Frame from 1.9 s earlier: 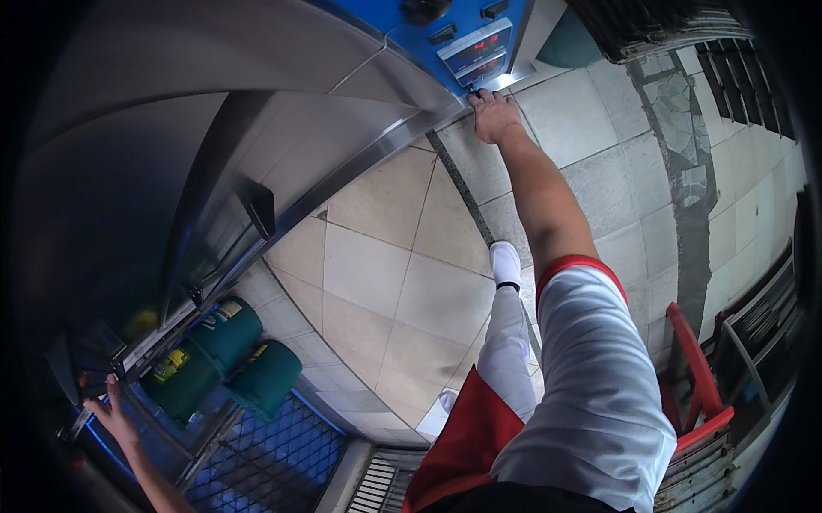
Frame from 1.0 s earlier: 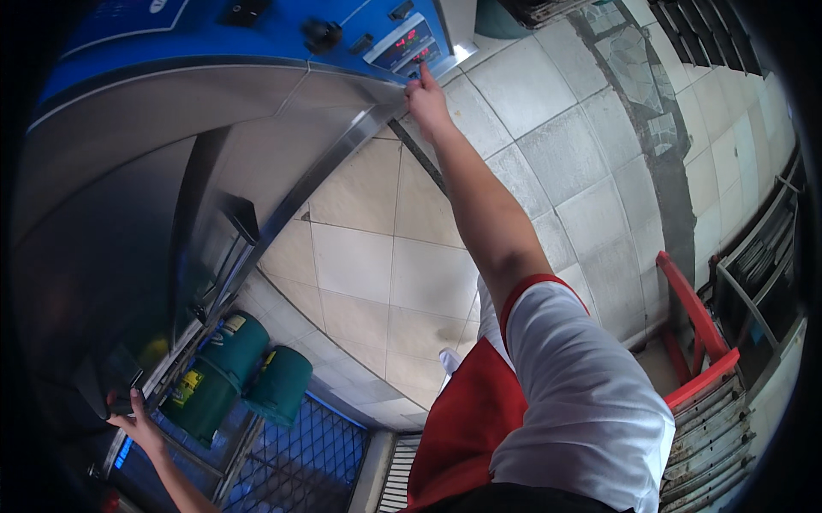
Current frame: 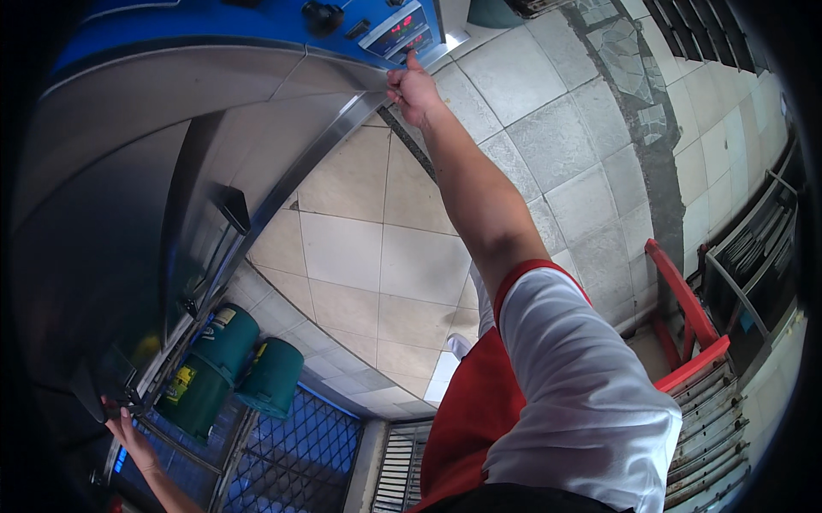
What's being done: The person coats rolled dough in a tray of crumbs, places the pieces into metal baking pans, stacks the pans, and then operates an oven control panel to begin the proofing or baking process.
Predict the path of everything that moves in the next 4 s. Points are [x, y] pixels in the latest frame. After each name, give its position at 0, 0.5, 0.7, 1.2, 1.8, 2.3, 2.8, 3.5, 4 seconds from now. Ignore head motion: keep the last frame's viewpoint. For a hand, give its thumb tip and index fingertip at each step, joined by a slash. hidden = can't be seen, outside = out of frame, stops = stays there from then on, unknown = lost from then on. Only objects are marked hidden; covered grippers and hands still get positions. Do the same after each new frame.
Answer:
right hand: [390, 79]/[412, 54] [392, 78]/[412, 55] [403, 74]/[418, 47] [376, 77]/[402, 45] [369, 80]/[400, 48] [371, 81]/[401, 47] [370, 76]/[400, 46] [352, 76]/[398, 46] [407, 176]/[419, 144]

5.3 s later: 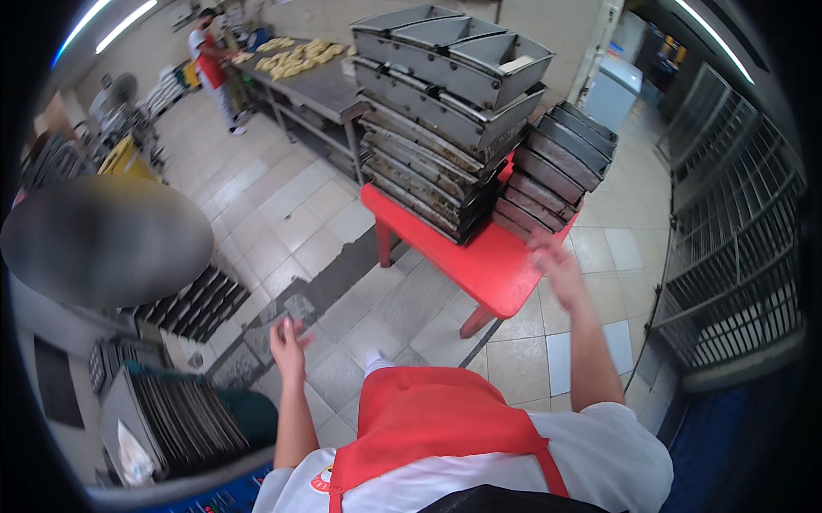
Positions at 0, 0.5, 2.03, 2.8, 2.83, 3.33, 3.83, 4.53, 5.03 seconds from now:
three-loaf metal pan with dough: [450, 49] [463, 46] [701, 258] [693, 187] [692, 183] [684, 142] [677, 136] [674, 171] [675, 183]
left hand: [291, 321]/[289, 317] [390, 18]/[379, 25] [668, 225]/[668, 225] [674, 169]/[671, 168] [673, 165]/[671, 164] [668, 125]/[665, 122] [665, 118]/[663, 117] [670, 156]/[670, 156] [672, 169]/[668, 168]
right hand: [536, 258]/[534, 240] [539, 77]/[540, 93] [724, 305]/[723, 312] [712, 217]/[715, 220] [711, 211]/[714, 214] [700, 164]/[703, 167] [688, 156]/[689, 158] [674, 181]/[674, 180] [675, 189]/[673, 190]

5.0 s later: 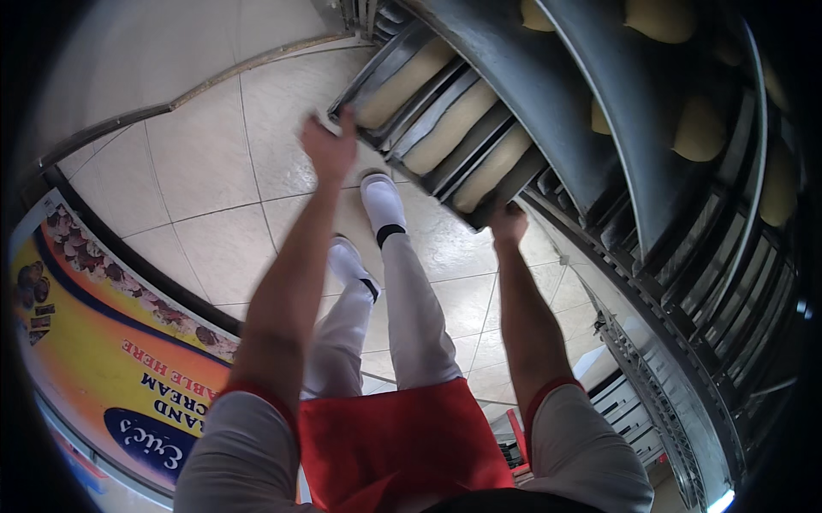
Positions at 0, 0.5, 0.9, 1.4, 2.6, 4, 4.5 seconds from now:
three-loaf metal pan with dough: [447, 126] [479, 109] hidden hidden hidden hidden hidden
left hand: [364, 113]/[332, 118] [482, 139]/[462, 136] [491, 174]/[476, 138] [214, 362]/[211, 354] [592, 402]/[595, 393] [603, 432]/[605, 433] [579, 466]/[578, 466]
right hand: [499, 198]/[497, 211] [492, 246]/[500, 248] [473, 342]/[475, 335] [458, 463]/[453, 460] [482, 476]/[479, 473] [562, 448]/[558, 447] [556, 472]/[554, 473]

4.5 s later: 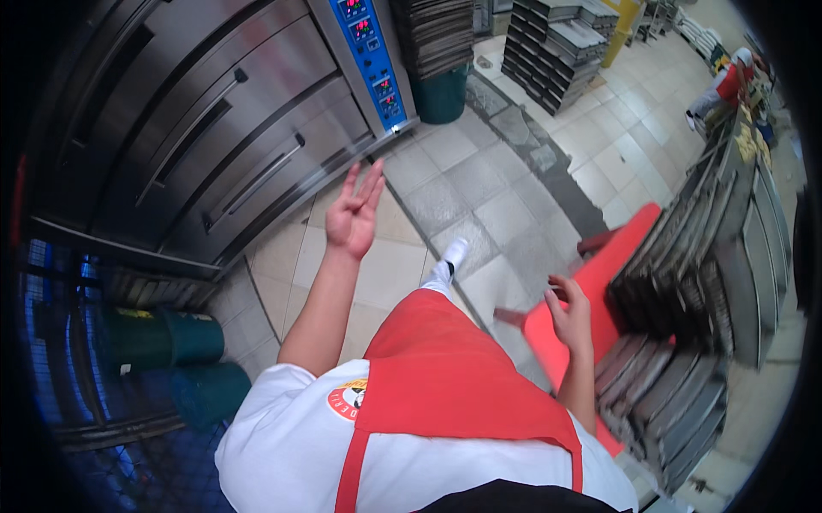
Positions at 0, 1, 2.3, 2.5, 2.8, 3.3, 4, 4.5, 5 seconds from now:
three-loaf metal pan with dough: [758, 263] [756, 240] [492, 436] [502, 467] [529, 494] outside outside hidden hidden
left hand: [363, 201]/[361, 164] [772, 192]/[763, 186] [653, 389]/[656, 382] [589, 436]/[591, 431] [595, 467]/[602, 461] outside outside unknown
right hand: [549, 294]/[552, 279] [735, 308]/[726, 311] [387, 438]/[365, 429] [392, 477]/[375, 475] [451, 503]/[441, 503] outside outside unknown

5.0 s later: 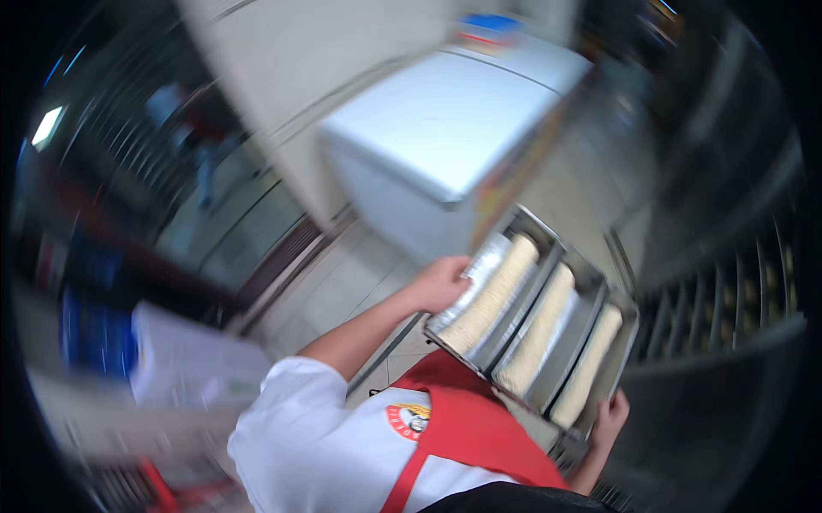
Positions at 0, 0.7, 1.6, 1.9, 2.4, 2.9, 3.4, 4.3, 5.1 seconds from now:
three-loaf metal pan with dough: [537, 328] [610, 317] [608, 346] [601, 350] [619, 348] hidden hidden hidden hidden
metal-framed proofing cabinet door: [706, 192] [706, 192] [706, 192] [706, 192] [706, 192] [706, 192] [725, 130] [784, 203] hidden
left hand: [469, 283]/[471, 277] [586, 259]/[584, 254] [599, 305]/[590, 303] [589, 344]/[580, 343] [609, 353]/[601, 349] [608, 329]/[604, 326] [647, 104]/[644, 100] [697, 291]/[695, 275] [739, 374]/[746, 376]
right hand: [601, 399]/[603, 408] [606, 392]/[606, 401] [593, 395]/[584, 397] [592, 396]/[580, 398] [596, 398]/[592, 406] [508, 426]/[499, 429] [447, 398]/[442, 399] [435, 436]/[433, 438] [428, 504]/[423, 502]

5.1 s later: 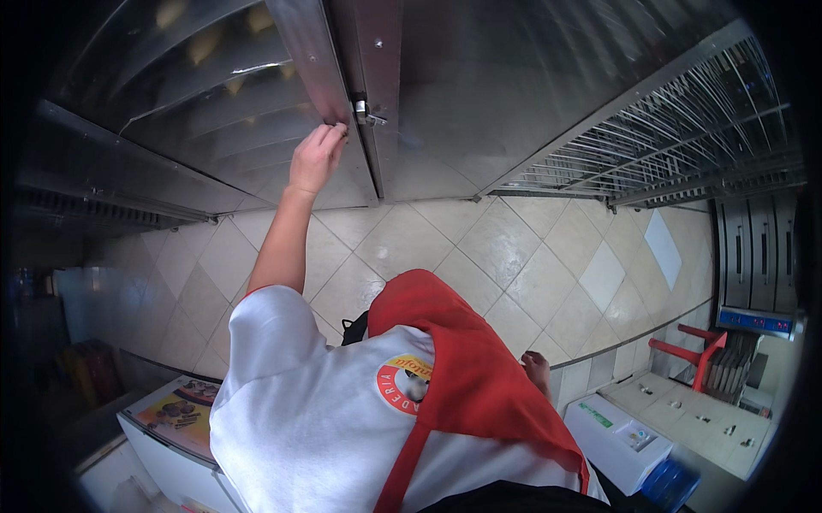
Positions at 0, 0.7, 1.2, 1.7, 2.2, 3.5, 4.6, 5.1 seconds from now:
metal-framed proofing cabinet door: [218, 109] [267, 141] [276, 152] [256, 101] hidden hidden hidden hidden
left hand: [344, 139]/[345, 129] [350, 124]/[346, 123] [357, 133]/[359, 122] [572, 278]/[583, 269] [684, 262]/[686, 251] [754, 268]/[754, 268] [755, 334]/[754, 335] [722, 388]/[721, 392]
right hand: [525, 355]/[525, 352] [544, 322]/[543, 318] [559, 292]/[558, 284] [542, 398]/[538, 398] [616, 364]/[613, 364] [715, 322]/[712, 323] [735, 351]/[732, 353] [711, 392]/[707, 394]

